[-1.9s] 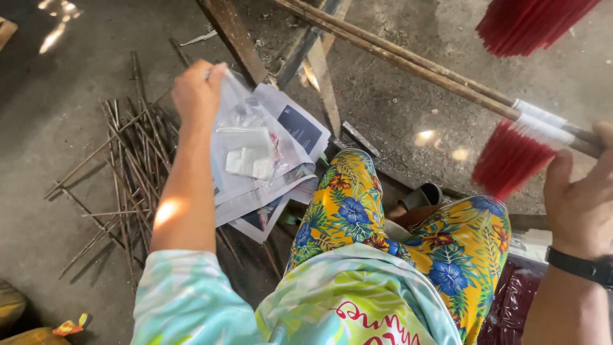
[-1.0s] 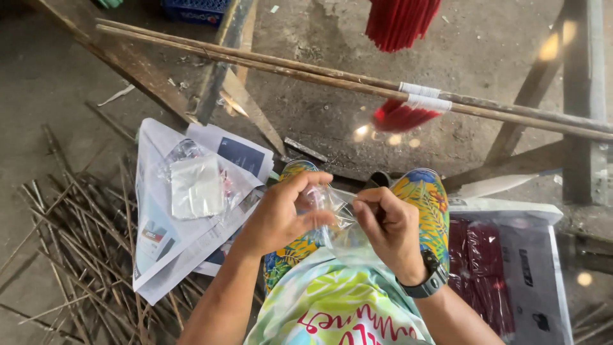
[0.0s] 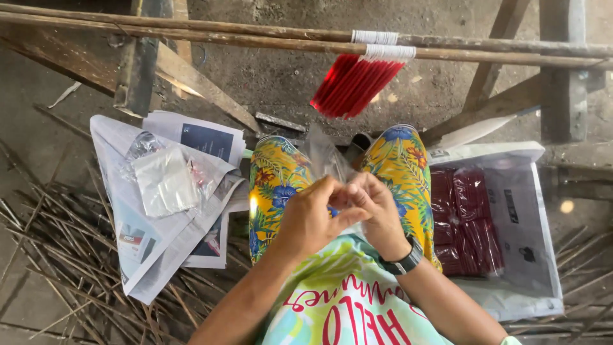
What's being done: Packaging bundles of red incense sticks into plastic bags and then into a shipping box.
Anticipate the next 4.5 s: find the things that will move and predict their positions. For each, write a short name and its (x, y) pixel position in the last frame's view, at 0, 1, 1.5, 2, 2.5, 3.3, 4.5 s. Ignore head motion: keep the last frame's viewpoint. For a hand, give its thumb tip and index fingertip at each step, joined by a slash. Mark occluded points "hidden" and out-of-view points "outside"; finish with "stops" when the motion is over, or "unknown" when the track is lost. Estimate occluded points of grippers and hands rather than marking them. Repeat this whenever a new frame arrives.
clear plastic bag: (328, 168) (365, 175) (365, 171) (363, 174) (351, 174) (362, 165) (369, 124)
red incense stick bundle: (364, 84) (400, 77) (415, 82) (387, 101) (383, 107) (377, 93) (378, 82)
red incense stick bundle: (340, 77) (340, 77) (340, 77) (340, 77) (340, 77) (340, 77) (361, 66)
left hand: (366, 214)/(343, 201) (384, 76)/(369, 70) (430, 90)/(423, 89) (399, 126)/(396, 125) (401, 124)/(400, 112) (393, 108)/(389, 97) (371, 64)/(355, 24)
right hand: (345, 182)/(348, 194) (384, 182)/(380, 180) (384, 182)/(381, 179) (381, 161)/(376, 164) (368, 152)/(365, 157) (383, 142)/(379, 144) (372, 137)/(369, 138)

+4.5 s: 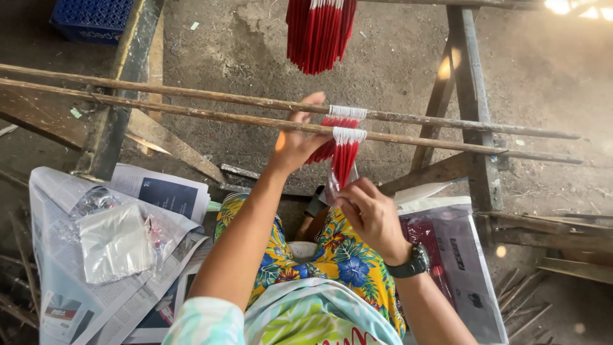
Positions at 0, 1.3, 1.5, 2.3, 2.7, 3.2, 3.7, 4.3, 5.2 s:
clear plastic bag: (335, 187) (335, 201) (335, 195) (331, 206) (332, 211) (328, 182) (351, 240) outside outside
red incense stick bundle: (345, 161) (348, 156) (346, 153) (344, 162) (350, 162) (340, 161) (351, 220) outside outside
red incense stick bundle: (328, 137) (313, 148) (313, 147) (307, 159) (326, 166) (330, 168) hidden hidden hidden
pair of wooden rods: (283, 113) (283, 113) (283, 113) (283, 113) (283, 113) (273, 115) (264, 151) outside outside
left hand: (336, 135)/(321, 100) (327, 141)/(319, 140) (327, 139)/(314, 137) (328, 154)/(316, 149) (338, 177)/(332, 159) (280, 128)/(277, 108) (248, 162)/(243, 147) (229, 323)/(246, 319) (155, 324)/(157, 332)
right hand: (338, 199)/(335, 199) (331, 208)/(327, 193) (324, 217)/(323, 191) (341, 219)/(328, 193) (339, 199)/(338, 192) (335, 171)/(333, 167) (373, 217)/(373, 217) outside (328, 331)/(327, 317)

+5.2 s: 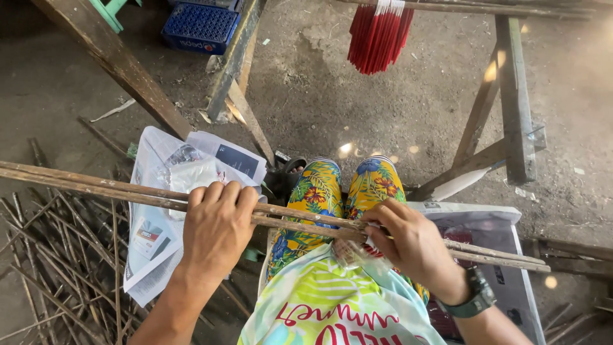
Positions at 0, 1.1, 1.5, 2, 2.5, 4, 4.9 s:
clear plastic bag: (352, 253) (358, 262) (354, 261) (354, 261) (359, 243) (366, 224) (340, 227)
red incense stick bundle: (359, 249) (362, 259) (358, 259) (358, 259) (353, 245) (361, 240) (342, 239)
red incense stick bundle: hidden hidden hidden hidden (351, 243) (358, 239) (335, 236)
pair of wooden rods: (259, 214) (202, 219) (198, 218) (77, 194) outside hidden hidden
left hand: (243, 203)/(245, 205) (108, 183)/(71, 193) (73, 186)/(73, 192) unknown
right hand: (367, 228)/(367, 222) (370, 245)/(365, 235) (364, 254)/(370, 245) (359, 254)/(365, 245) (374, 230)/(378, 222) (362, 229)/(361, 218) (336, 236)/(336, 227)

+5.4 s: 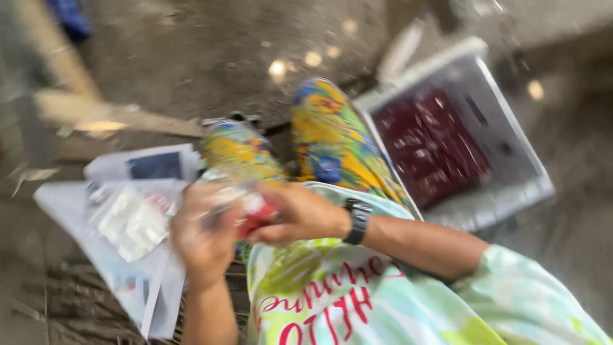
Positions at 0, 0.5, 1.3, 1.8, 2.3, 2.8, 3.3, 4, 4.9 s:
clear plastic bag: (241, 206) (502, 91) (458, 186) (451, 155) (443, 123) (392, 119) (390, 120) (380, 138) hidden
red incense stick bundle: (254, 213) (498, 92) (453, 184) (447, 154) (441, 121) (394, 116) (391, 119) (379, 136) hidden
red incense stick bundle: (251, 211) (500, 88) (453, 180) (447, 150) (441, 119) (393, 114) (389, 116) hidden hidden
left hand: (239, 205)/(227, 203) (177, 148)/(170, 139) (256, 135)/(243, 124) (258, 132)/(245, 122) (251, 134)/(238, 125) (226, 151)/(213, 135) (224, 146)/(215, 133) (198, 74)/(181, 55) outside
right hand: (252, 242)/(248, 206) (494, 95)/(481, 87) (474, 186)/(476, 182) unknown

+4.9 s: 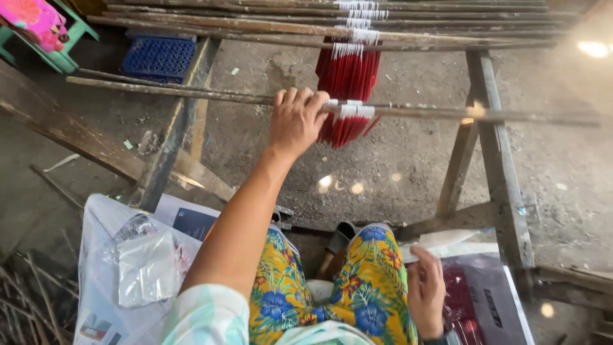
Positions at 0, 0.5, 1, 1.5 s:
pair of wooden rods: (326, 105) (322, 175) (314, 165) (318, 172)
red incense stick bundle: (346, 125) (341, 224) (335, 189) (344, 189)
left hand: (325, 115)/(323, 100) (282, 179)/(282, 161) (276, 151)/(269, 143) (309, 160)/(307, 164)
right hand: (415, 266)/(415, 249) (419, 186)/(421, 177) (396, 169)/(390, 162) (341, 171)/(335, 168)

